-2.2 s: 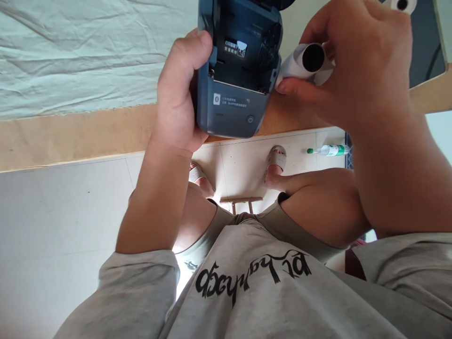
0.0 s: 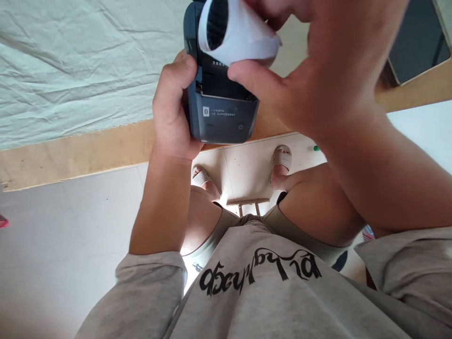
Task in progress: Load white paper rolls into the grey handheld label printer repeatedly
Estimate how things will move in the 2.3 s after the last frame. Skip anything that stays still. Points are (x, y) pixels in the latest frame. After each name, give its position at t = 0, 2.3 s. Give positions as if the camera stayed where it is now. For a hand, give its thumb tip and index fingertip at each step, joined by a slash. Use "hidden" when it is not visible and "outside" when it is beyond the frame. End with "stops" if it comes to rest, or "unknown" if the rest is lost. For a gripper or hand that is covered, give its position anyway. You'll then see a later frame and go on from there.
grey handheld label printer: (220, 89) (225, 76)
white paper roll with wide black core: (238, 33) (231, 104)
left hand: (186, 48)/(216, 60) (226, 101)/(210, 20)
right hand: (264, 53)/outside (274, 15)/outside

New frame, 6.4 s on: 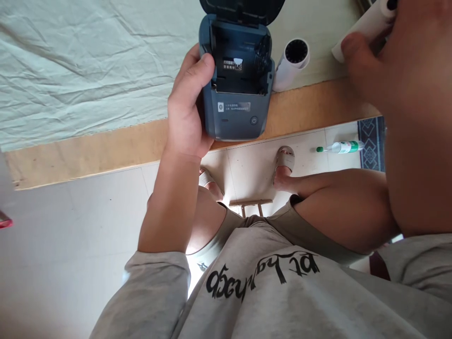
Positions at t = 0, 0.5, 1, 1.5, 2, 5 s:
grey handheld label printer: (235, 80) (235, 81) (236, 90) (235, 81) (243, 81) (238, 92)
white paper roll with narrow core: (366, 30) (338, 38) (255, 53) (235, 85) (245, 89) hidden
left hand: (206, 44)/(225, 44) (205, 47)/(226, 49) (207, 56)/(226, 42) (218, 73)/(219, 33) (238, 108)/(221, 22) (210, 68)/(231, 71)
right hand: (359, 54)/outside (332, 71)/(336, 3) (270, 82)/(260, 41) (259, 100)/(250, 101) outside unknown

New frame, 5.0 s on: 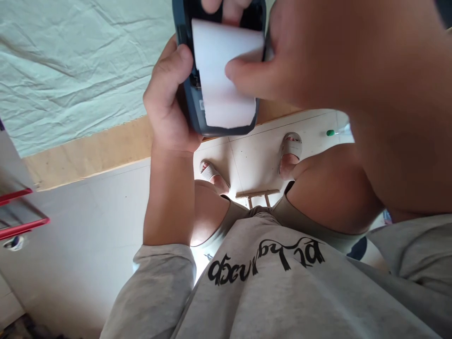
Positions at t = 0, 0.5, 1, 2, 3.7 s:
grey handheld label printer: (219, 71) (204, 61) (211, 55) (217, 59) (227, 54)
white paper roll with wide black core: (282, 31) (282, 31) (282, 31) hidden (236, 94)
left hand: (184, 46)/(205, 45) (155, 29)/(198, 25) (165, 28)/(200, 33) (184, 27)/(208, 36) (227, 87)/outside

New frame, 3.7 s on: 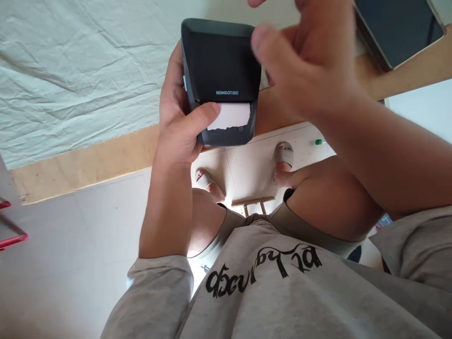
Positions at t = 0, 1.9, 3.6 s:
white paper roll with wide black core: (230, 114) (220, 78) (263, 69)
left hand: (222, 109)/(200, 35) (182, 58)/(213, 52) (183, 52)/(212, 50)
right hand: (289, 18)/outside (288, 29)/(261, 12) unknown

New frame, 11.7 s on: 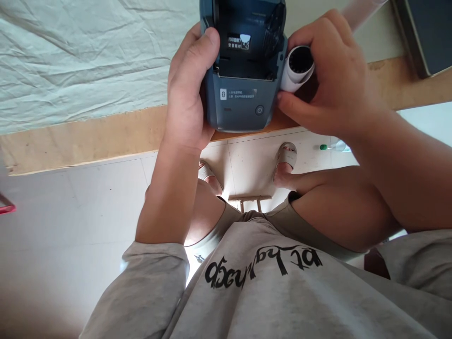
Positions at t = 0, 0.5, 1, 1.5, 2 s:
grey handheld label printer: (243, 68) (244, 65) (239, 69) (241, 64) (251, 56)
white paper roll with wide black core: (296, 69) (305, 66) hidden hidden (265, 64)
left hand: outside/(250, 30) (213, 22)/(235, 30) (213, 26)/(234, 29) (222, 38)/(236, 36) (247, 74)/(242, 39)

